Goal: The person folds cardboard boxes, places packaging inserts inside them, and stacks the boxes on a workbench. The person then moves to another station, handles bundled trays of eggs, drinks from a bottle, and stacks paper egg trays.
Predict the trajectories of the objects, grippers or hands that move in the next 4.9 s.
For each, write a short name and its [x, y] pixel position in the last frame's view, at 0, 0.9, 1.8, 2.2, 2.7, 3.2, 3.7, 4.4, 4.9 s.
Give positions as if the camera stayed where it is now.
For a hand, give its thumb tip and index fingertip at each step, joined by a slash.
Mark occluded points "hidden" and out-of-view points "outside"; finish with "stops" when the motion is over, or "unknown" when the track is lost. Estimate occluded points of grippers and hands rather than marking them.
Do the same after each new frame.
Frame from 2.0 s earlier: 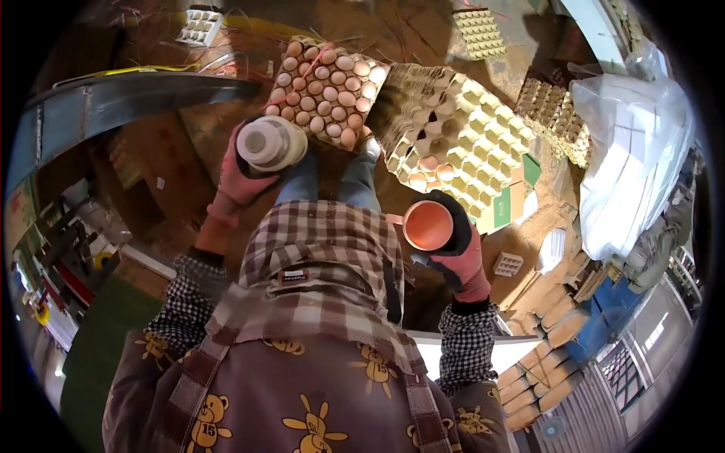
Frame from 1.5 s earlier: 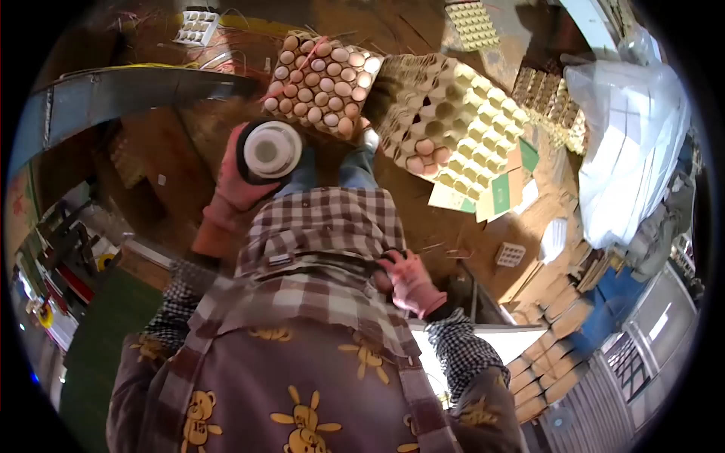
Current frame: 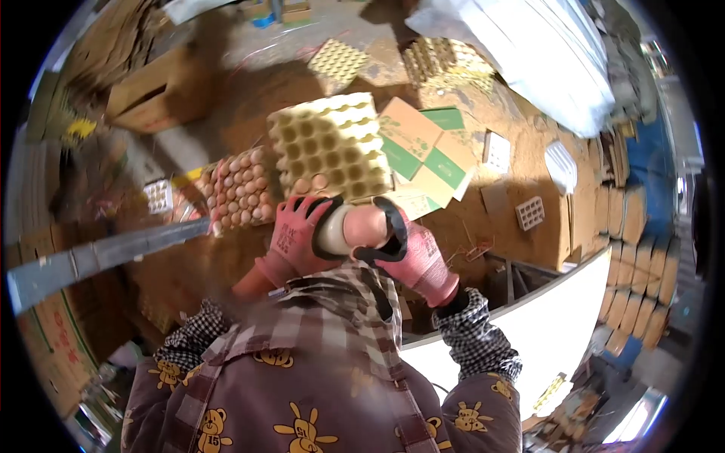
white thermos bottle: [334, 230] [442, 281] [496, 247] [461, 207] [513, 178] [498, 147] [467, 114] [452, 126] [452, 126]
pink thermos lid: [365, 226] [452, 293] [517, 250] [485, 202] [530, 168] [509, 140] [483, 109] [463, 121] [463, 121]
left hand: [341, 257]/[338, 204] [435, 296]/[462, 264] [490, 267]/[501, 225] [468, 231]/[465, 182] [520, 195]/[508, 163] [505, 159]/[490, 134] [467, 168]/[448, 153] [436, 207]/[417, 204] [298, 198]/[278, 204]
right hand: [361, 255]/[382, 202] [454, 312]/[474, 298] [521, 270]/[532, 235] [501, 238]/[510, 191] [535, 178]/[536, 155] [522, 153]/[511, 122] [473, 117]/[474, 107] [466, 148]/[464, 145] [371, 153]/[367, 145]

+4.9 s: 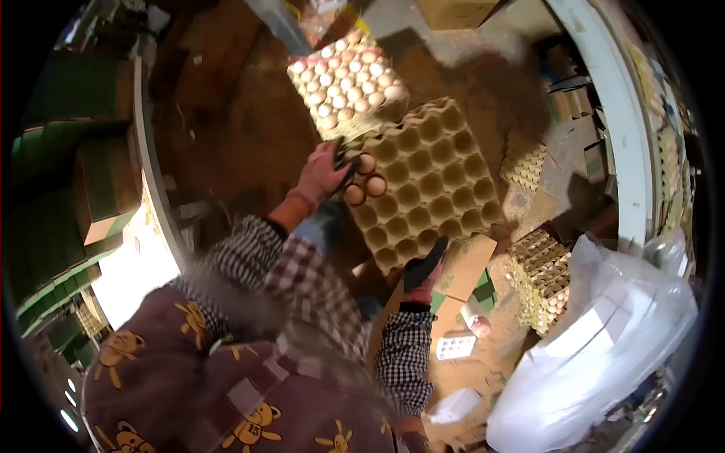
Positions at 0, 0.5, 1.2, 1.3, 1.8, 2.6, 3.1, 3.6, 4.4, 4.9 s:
paper tray with four eggs: [421, 187] [422, 183] [175, 281] [167, 300] [150, 264] stops
full egg tray bundle with red string: [346, 84] [346, 84] [346, 84] [346, 84] [344, 80] [344, 67] [344, 71] [327, 51] [312, 59] [328, 70]
left hand: [350, 167]/[337, 141] [355, 156]/[354, 128] [173, 323]/[176, 315] [188, 334]/[190, 329] [215, 136]/[211, 126] [330, 51]/[321, 59] [329, 43]/[320, 47] [315, 31]/[323, 32] [278, 38]/[295, 40] [305, 54]/[309, 57]
right hand: [429, 246]/[437, 236] [447, 249]/[454, 244] [345, 169]/[337, 161] [348, 153]/[337, 150] [356, 116]/[356, 115] [360, 108]/[363, 108] [377, 126]/[372, 124] [378, 91]/[369, 90] [353, 92]/[383, 96] [351, 112]/[384, 104]

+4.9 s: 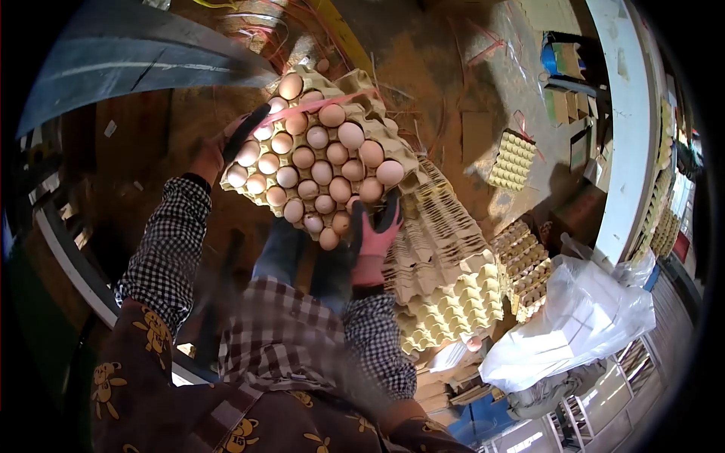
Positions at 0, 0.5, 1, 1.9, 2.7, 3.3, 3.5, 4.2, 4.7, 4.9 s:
full egg tray bundle with red string: [313, 159] [280, 177] [203, 438] [178, 424] hidden hidden hidden hidden hidden hidden
stack of empty paper egg trays: [379, 119] [379, 119] [379, 119] [379, 119] [379, 119] [345, 118] [344, 125] [318, 134] [456, 270] [455, 275]
left hand: [266, 119]/[271, 111] [222, 130]/[243, 121] [183, 427]/[182, 407] [349, 308]/[325, 269] [464, 200]/[459, 171] [326, 52]/[329, 62] [318, 60]/[321, 69] [241, 51]/[259, 62] [536, 164]/[516, 171] [530, 219]/[520, 206]
right hand: [352, 214]/[393, 196] [408, 214]/[404, 191] [210, 403]/[195, 373] [491, 277]/[521, 270] [482, 219]/[509, 220] [369, 156]/[374, 160] [364, 173]/[370, 169] [345, 213]/[365, 204] [401, 372]/[419, 359] [363, 332]/[350, 317]

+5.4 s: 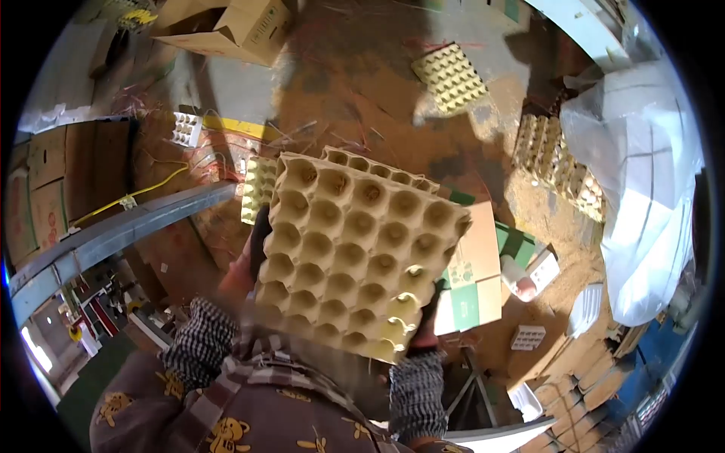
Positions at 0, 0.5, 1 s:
stack of empty paper egg trays: [357, 258] [364, 259] [363, 240]
right hand: [434, 283]/[420, 266] [432, 306]/[412, 297] [455, 269]/[437, 251]

